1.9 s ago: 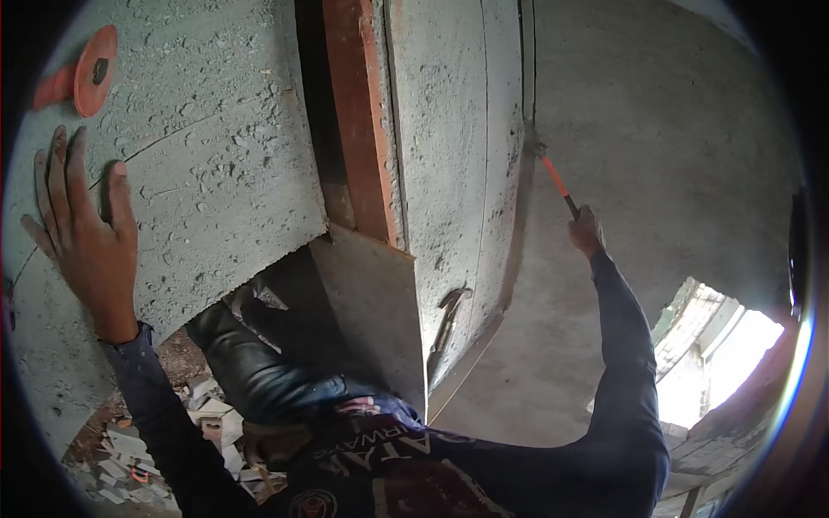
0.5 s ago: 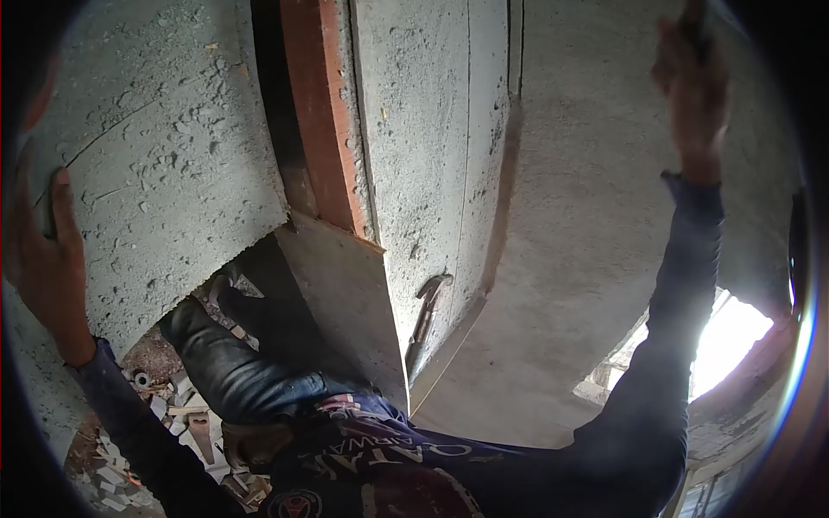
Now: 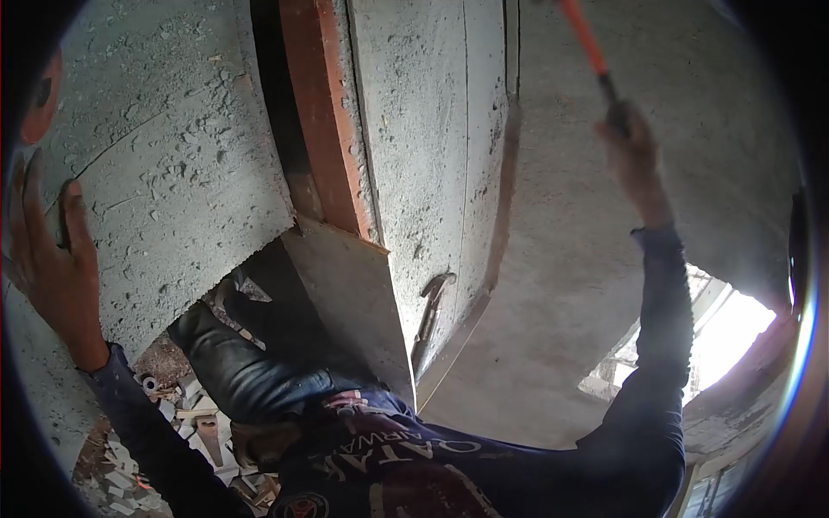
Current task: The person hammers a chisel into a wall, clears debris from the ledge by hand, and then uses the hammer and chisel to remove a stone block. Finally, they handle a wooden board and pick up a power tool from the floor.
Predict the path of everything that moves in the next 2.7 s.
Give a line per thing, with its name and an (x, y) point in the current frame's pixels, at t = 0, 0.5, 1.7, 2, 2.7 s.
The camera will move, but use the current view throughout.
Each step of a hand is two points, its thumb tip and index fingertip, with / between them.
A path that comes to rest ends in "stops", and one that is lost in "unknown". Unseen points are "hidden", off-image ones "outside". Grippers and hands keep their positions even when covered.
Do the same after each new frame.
orange-handled claw hammer: (592, 54) (521, 198) (553, 130) (757, 154) (542, 104)
right hand: (598, 123)/(605, 116) (547, 236)/(552, 224) (569, 179)/(575, 179) (645, 112)/(642, 103) (567, 126)/(571, 121)

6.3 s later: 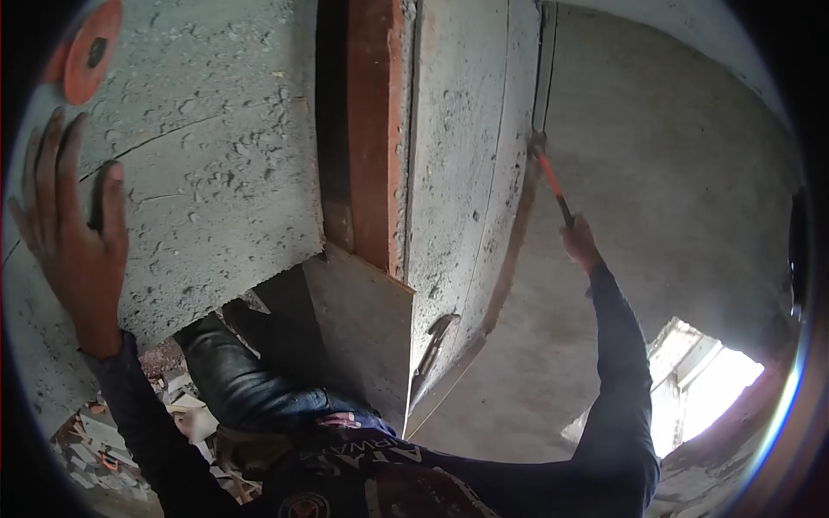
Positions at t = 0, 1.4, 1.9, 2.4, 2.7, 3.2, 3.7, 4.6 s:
orange-handled claw hammer: (552, 181) (588, 131) (540, 221) (554, 179) (612, 138) (544, 211) (557, 181) (466, 309)
left hand: (96, 166)/(79, 122) (99, 167)/(81, 125) (99, 170)/(84, 125) (107, 170)/(90, 125) (116, 165)/(94, 116) (108, 160)/(91, 112) (106, 163)/(89, 113) (553, 184)/(573, 153)
right hand: (593, 208)/(594, 203) (606, 205)/(610, 208) (563, 250)/(567, 246) (569, 232)/(571, 229) (615, 213)/(620, 211) (560, 253)/(563, 245) (571, 239)/(570, 233) (448, 352)/(454, 348)

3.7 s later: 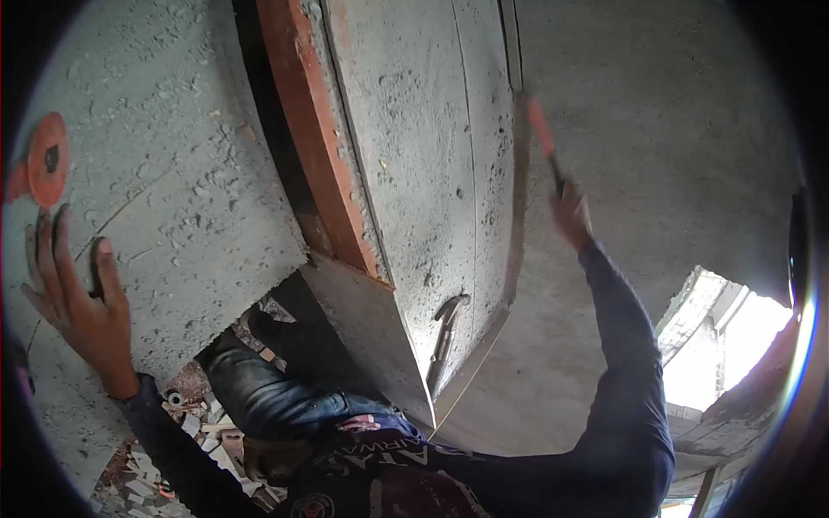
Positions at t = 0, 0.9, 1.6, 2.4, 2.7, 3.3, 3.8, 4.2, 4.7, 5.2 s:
orange-handled claw hammer: (545, 140) (475, 290) (471, 297) (471, 297) (471, 297) (471, 297) (471, 297) (484, 282) (498, 323) (488, 336)
left hand: (92, 242)/(65, 209) (523, 148)/(539, 109) (516, 114)/(515, 78) (522, 156)/(519, 128) (528, 174)/(524, 147) (527, 179)/(525, 151) (535, 215)/(532, 204) (509, 242)/(525, 204) (496, 255)/(530, 206) (539, 208)/(533, 180)
right hand: (571, 199)/(569, 193) (462, 337)/(470, 331) (514, 285)/(512, 300) (528, 241)/(521, 257) (530, 261)/(528, 267) (515, 297)/(515, 314) (531, 222)/(532, 222) (504, 298)/(512, 287) (502, 311)/(518, 312) (515, 192)/(526, 191)

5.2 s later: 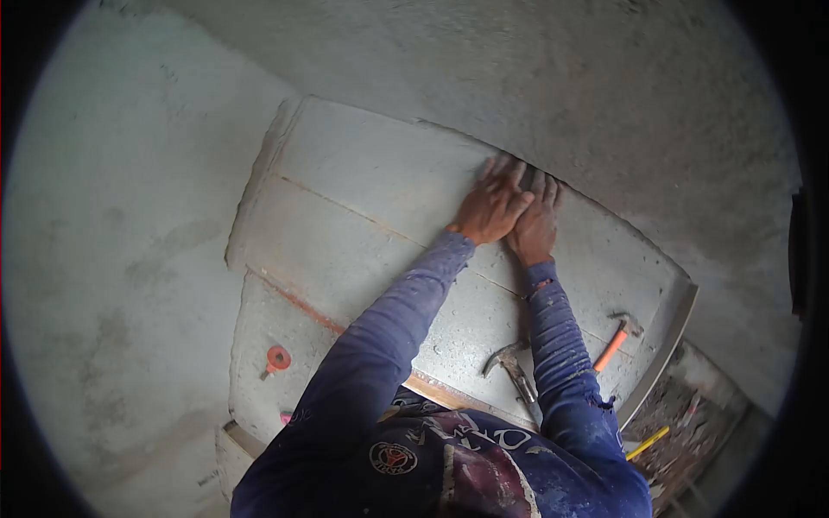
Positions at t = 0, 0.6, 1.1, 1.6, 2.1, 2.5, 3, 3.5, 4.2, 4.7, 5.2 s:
left hand: (528, 197)/(515, 161) (479, 235)/(492, 216) (338, 413)/(321, 390) (355, 476)/(360, 475) (484, 504)/(487, 503) (411, 476)/(407, 471) (423, 477)/(408, 474) (459, 471)/(458, 472) (447, 463)/(445, 463) (445, 465)/(448, 462) (485, 454)/(487, 448)
right hand: (506, 197)/(533, 170) (507, 227)/(489, 209) (349, 382)/(330, 372) (335, 473)/(339, 464) (482, 361)/(477, 360) (411, 447)/(416, 438) (382, 490)/(394, 484) (443, 462)/(441, 452) (464, 445)/(463, 433) (461, 436)/(458, 430) (424, 461)/(421, 454)

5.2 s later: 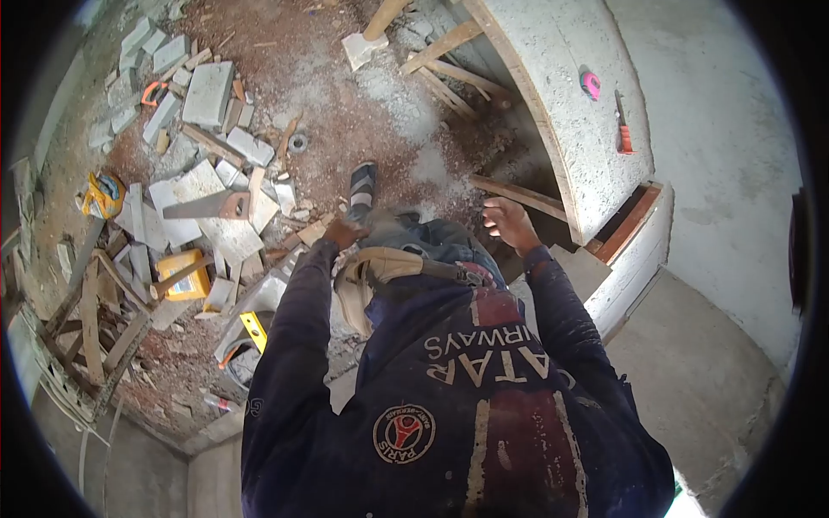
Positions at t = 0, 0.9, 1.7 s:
steel claw hammer with black grip: (561, 344) (561, 344) (541, 347)
left hand: (367, 237)/(361, 232) (348, 165)/(346, 169) (607, 188)/(605, 187)
right hand: (488, 218)/(486, 208) (550, 284)/(549, 280) (547, 349)/(542, 357)

